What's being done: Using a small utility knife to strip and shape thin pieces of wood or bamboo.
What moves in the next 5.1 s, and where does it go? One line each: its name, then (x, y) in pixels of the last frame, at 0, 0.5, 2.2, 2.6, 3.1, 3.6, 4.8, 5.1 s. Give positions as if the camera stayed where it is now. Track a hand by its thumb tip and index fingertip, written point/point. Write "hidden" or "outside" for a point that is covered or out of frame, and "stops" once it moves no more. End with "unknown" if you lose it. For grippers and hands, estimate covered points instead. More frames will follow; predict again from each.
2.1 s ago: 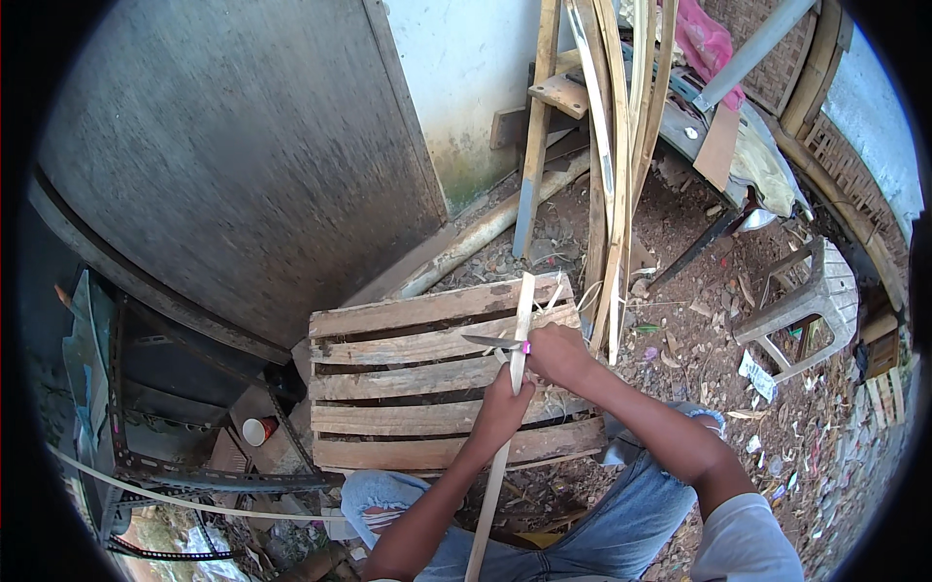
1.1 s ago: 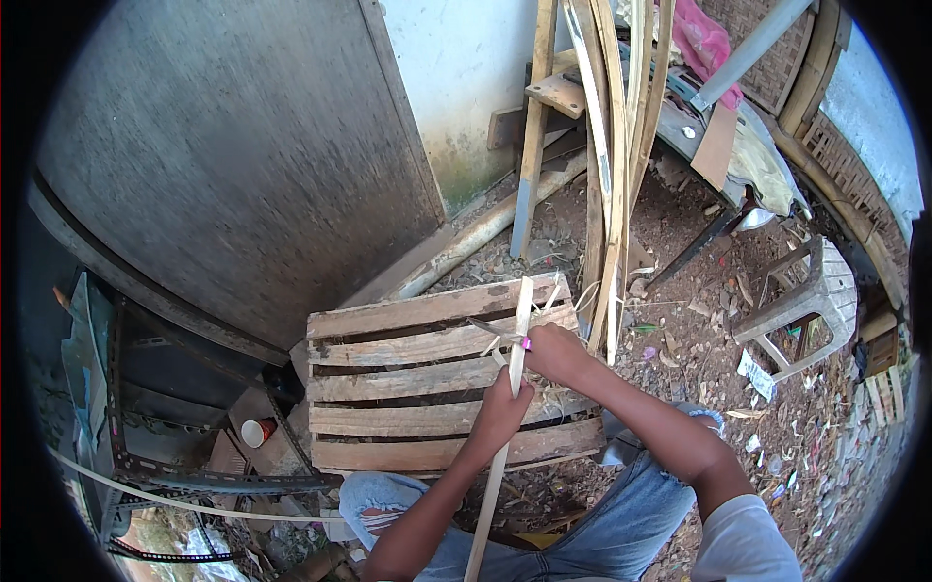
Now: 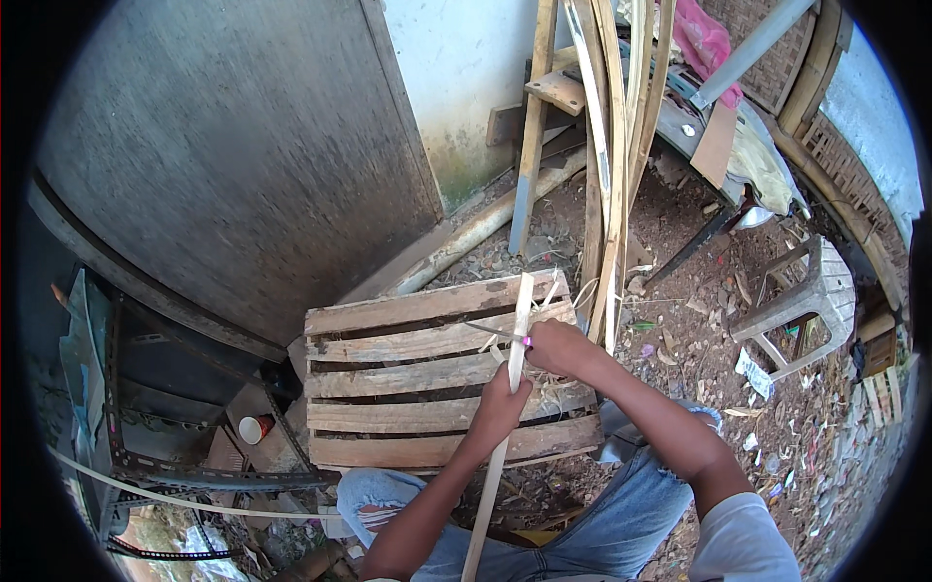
knife with pink handle: (513, 336) (515, 324) (514, 316) (553, 277) (503, 334) (542, 277) (565, 269) (522, 311)
pale bamboo strip: (502, 431) (496, 427) (485, 417) (491, 403) (489, 406) stops
left hand: (528, 384)/(520, 384) (524, 379)/(513, 381) (518, 384)/(504, 379) (505, 378)/(492, 381) (525, 389)/(505, 387) (526, 391)/(509, 389) (513, 375)/(509, 388) (508, 374)/(499, 377)
right hand: (531, 347)/(543, 345) (535, 337)/(542, 337) (540, 314)/(550, 319) (558, 293)/(565, 300) (528, 330)/(536, 332) (548, 299)/(555, 304) (571, 292)/(579, 297) (534, 329)/(544, 333)

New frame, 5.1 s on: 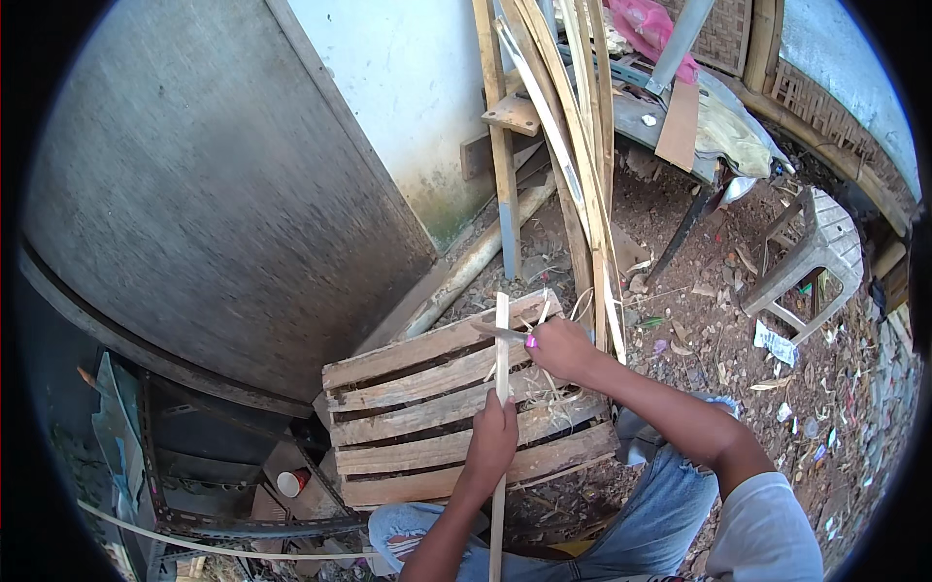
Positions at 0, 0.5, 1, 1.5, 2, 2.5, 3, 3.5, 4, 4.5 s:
knife with pink handle: (515, 336) (515, 326) (518, 341) (526, 325) (516, 335) (568, 269) (504, 370) (523, 314) (558, 285) (512, 354)
left hand: (510, 398)/(503, 402) (508, 401)/(508, 413) (496, 381)/(509, 407) (528, 410)/(516, 410) (521, 415)/(508, 411) (512, 396)/(522, 419) (497, 385)/(515, 410) (503, 388)/(513, 410) (519, 393)/(527, 417) (513, 392)/(512, 406)
right hand: (529, 352)/(541, 353) (536, 333)/(548, 339) (534, 347)/(545, 347) (535, 347)/(549, 349) (535, 340)/(550, 343) (575, 286)/(586, 292) (526, 370)/(535, 368) (533, 331)/(544, 336) (560, 298)/(570, 303) (527, 358)/(540, 357)

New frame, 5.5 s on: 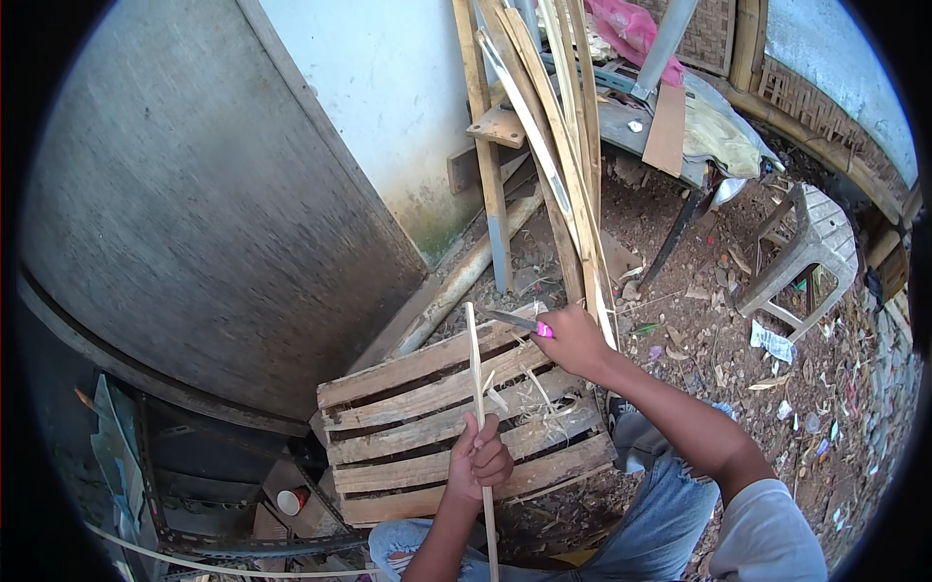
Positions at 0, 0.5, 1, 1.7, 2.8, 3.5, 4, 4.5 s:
knife with pink handle: (527, 324) (495, 383) (504, 388) (557, 301) (520, 387) (524, 357) (516, 362) (531, 313)
pale bamboo strip: (482, 441) (496, 453) (506, 459) (513, 486) (511, 459) (506, 459) stops
left hand: (466, 413)/(474, 443) (487, 403)/(504, 427) (512, 411)/(509, 420) (522, 409)/(525, 418) (511, 407)/(516, 418) (511, 408)/(513, 420) (505, 412)/(515, 428) (499, 415)/(515, 434)
right hand: (535, 335)/(544, 335) (515, 385)/(528, 383) (521, 388)/(537, 388) (561, 315)/(575, 318) (529, 383)/(544, 383) (527, 362)/(543, 366) (528, 359)/(542, 362) (550, 328)/(562, 334)

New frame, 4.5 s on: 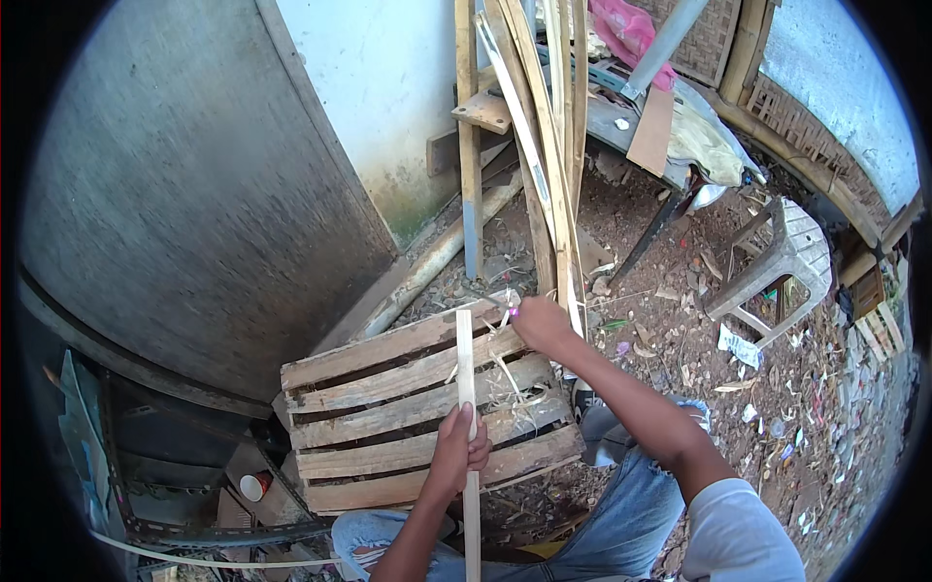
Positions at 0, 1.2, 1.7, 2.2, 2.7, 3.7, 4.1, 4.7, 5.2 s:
knife with pink handle: (501, 304) (665, 207) (700, 224) (476, 528) (591, 358) (517, 430) (521, 426) (531, 422) (557, 421)
pale bamboo strip: (470, 445) (450, 435) (445, 503) (413, 498) (476, 448) (349, 187) (349, 145) (341, 165) (335, 258)
left hand: (468, 405)/(483, 424) (437, 419)/(450, 443) (429, 431)/(467, 436) (350, 365)/(381, 356) (464, 546)/(470, 526) (394, 344)/(433, 352) (402, 334)/(435, 343) (405, 342)/(435, 349) (382, 351)/(415, 348)
right hand: (519, 319)/(531, 326) (646, 219)/(648, 243) (664, 239)/(677, 275) (447, 560)/(478, 555) (488, 395)/(540, 405) (492, 457)/(516, 466) (496, 449)/(518, 459) (505, 446)/(527, 456) (529, 437)/(545, 448)

